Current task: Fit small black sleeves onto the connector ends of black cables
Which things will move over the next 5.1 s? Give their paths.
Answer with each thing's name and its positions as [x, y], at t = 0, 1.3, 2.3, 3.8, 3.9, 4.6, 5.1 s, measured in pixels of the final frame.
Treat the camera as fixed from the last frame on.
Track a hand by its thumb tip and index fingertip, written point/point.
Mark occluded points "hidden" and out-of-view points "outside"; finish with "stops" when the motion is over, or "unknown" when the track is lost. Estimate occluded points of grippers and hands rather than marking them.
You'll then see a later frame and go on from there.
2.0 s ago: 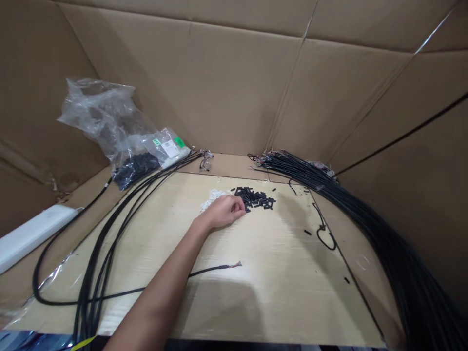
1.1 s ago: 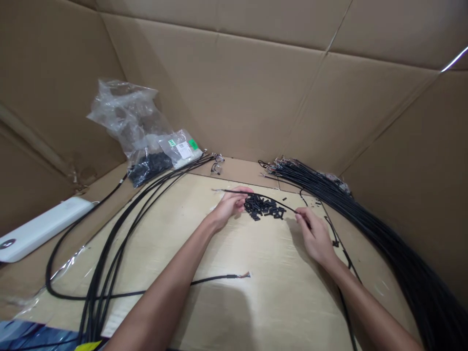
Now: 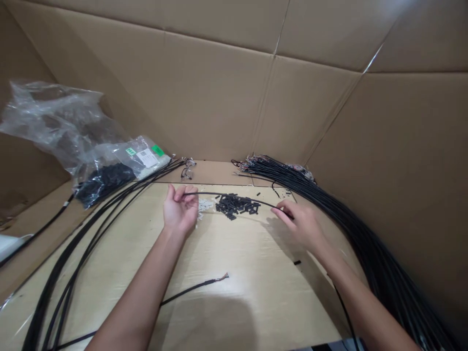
black cable with wire ends: [269, 205] [248, 264] [266, 245] [267, 243] [267, 243] [265, 253] [264, 252]
left hand: [170, 184]/[173, 200] [227, 191]/[215, 214] [238, 200]/[237, 204] [241, 204]/[236, 211] [241, 204]/[236, 211] [239, 205]/[236, 209] [240, 206]/[241, 197]
right hand: [272, 208]/[277, 218] [237, 204]/[237, 205] [239, 209]/[235, 208] [238, 205]/[238, 213] [238, 205]/[238, 213] [234, 206]/[236, 216] [239, 203]/[240, 210]

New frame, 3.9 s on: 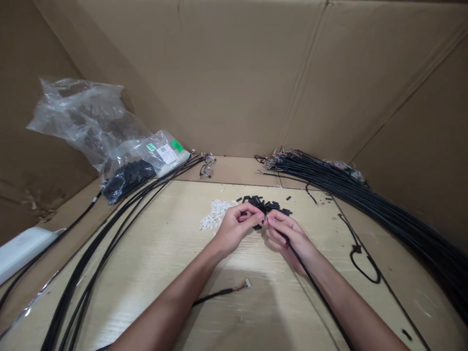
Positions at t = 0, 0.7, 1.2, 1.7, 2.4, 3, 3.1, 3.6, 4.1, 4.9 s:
black cable with wire ends: [309, 276] [304, 288] [303, 286] [304, 290] [302, 290] [303, 289] [303, 289] [305, 290] stops
left hand: [271, 215]/[262, 221] [267, 214]/[262, 218] [268, 216]/[267, 203] [269, 218]/[264, 213] stops
right hand: [266, 217]/[265, 225] [261, 217]/[261, 227] [267, 213]/[266, 219] [268, 213]/[269, 216] [267, 215]/[267, 219] [265, 215]/[265, 222] [264, 216]/[264, 222] [265, 215]/[266, 222] stops

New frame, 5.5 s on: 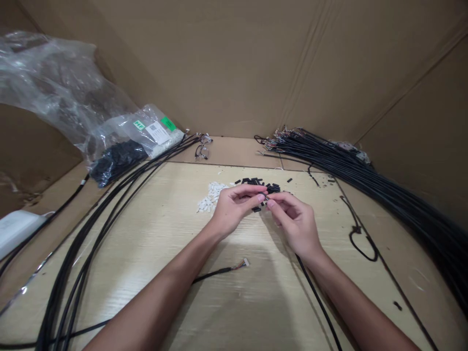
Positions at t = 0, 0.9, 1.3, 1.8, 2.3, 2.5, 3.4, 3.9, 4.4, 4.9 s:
black cable with wire ends: [304, 271] [306, 269] [305, 266] [300, 270] [301, 271] [300, 271] [306, 266] [299, 268] [295, 269] [295, 268]
small black sleeve: [265, 194] [265, 194] [262, 190] hidden hidden hidden hidden [256, 188] [263, 198] [263, 200]
left hand: [270, 198]/[266, 190] [271, 199]/[264, 192] [268, 195]/[262, 188] [266, 193]/[259, 187] [265, 192]/[261, 187] [265, 190]/[259, 193] [259, 206]/[258, 209] [259, 188]/[254, 191] [270, 194]/[260, 199] [271, 197]/[258, 204]
right hand: [265, 200]/[264, 202] [266, 198]/[267, 205] [267, 200]/[265, 195] [272, 196]/[265, 202] [264, 203]/[261, 211] [262, 203]/[263, 211] [276, 190]/[274, 201] [269, 196]/[268, 204] [261, 203]/[264, 210] [260, 203]/[264, 212]

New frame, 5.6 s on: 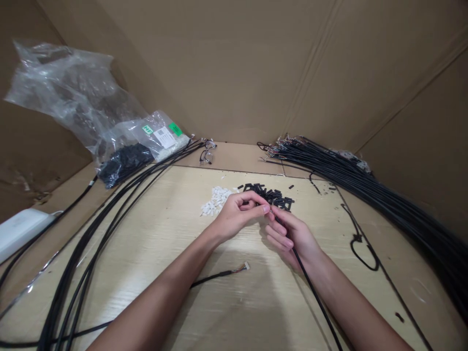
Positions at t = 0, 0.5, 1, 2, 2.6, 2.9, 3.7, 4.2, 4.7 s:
black cable with wire ends: [306, 275] [307, 275] [303, 276] [303, 274] [301, 276] [300, 277] [299, 280] stops
small black sleeve: hidden hidden [263, 195] [266, 199] [266, 201] stops
left hand: [274, 208]/[269, 209] [273, 208]/[266, 210] [268, 198]/[261, 193] [270, 203]/[267, 198] [271, 204]/[267, 200] stops

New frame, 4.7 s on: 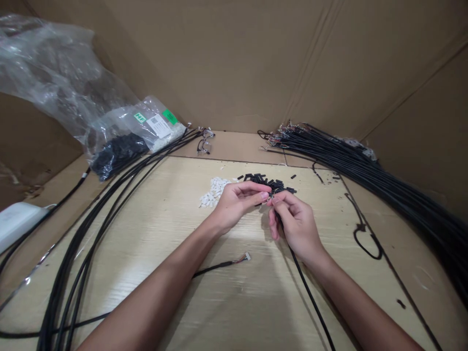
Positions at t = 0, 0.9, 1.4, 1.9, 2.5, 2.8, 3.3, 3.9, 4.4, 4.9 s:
black cable with wire ends: [299, 269] [300, 271] [302, 272] [306, 276] [304, 275] [300, 270] [293, 264] [297, 266] [300, 260] [305, 288]
small black sleeve: [270, 193] [270, 194] [270, 195] [272, 197] [269, 200] [269, 198] [265, 206] hidden hidden hidden
left hand: [275, 196]/[270, 191] [274, 196]/[271, 193] [274, 195]/[271, 191] [276, 197]/[271, 193] [272, 197]/[269, 189] [271, 194]/[267, 190] [260, 180]/[254, 181] [267, 181]/[260, 185] [267, 181]/[264, 188] [221, 173]/[225, 174]
right hand: [267, 195]/[269, 207] [263, 201]/[271, 213] [266, 201]/[269, 211] [266, 201]/[269, 209] [266, 206]/[265, 201] [265, 202]/[265, 199] [266, 207]/[262, 209] [264, 198]/[266, 203] [268, 197]/[266, 201] [259, 200]/[260, 202]

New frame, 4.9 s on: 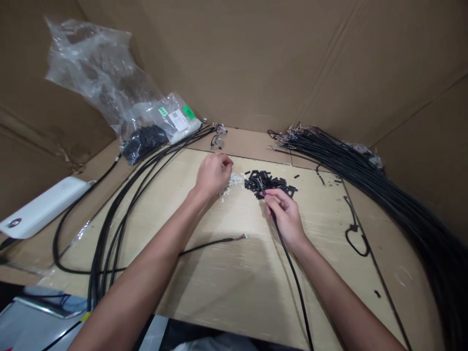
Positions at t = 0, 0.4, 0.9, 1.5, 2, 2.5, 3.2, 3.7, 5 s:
black cable with wire ends: [292, 267] [292, 266] [292, 248] [290, 261] [290, 261] [291, 257] stops
left hand: [230, 167]/[233, 168] [239, 175]/[241, 180] [267, 189]/[266, 185] [272, 178]/[266, 185] [278, 185]/[274, 189] [276, 186]/[270, 190] [275, 187]/[268, 191] [277, 187]/[273, 189] [275, 185]/[270, 186]
right hand: [262, 193]/[263, 196] [264, 193]/[266, 196] [276, 185]/[274, 194] [264, 193]/[267, 204] [268, 190]/[269, 197] [271, 190]/[272, 197] [271, 190]/[276, 195] [271, 189]/[275, 193] [271, 188]/[274, 191]

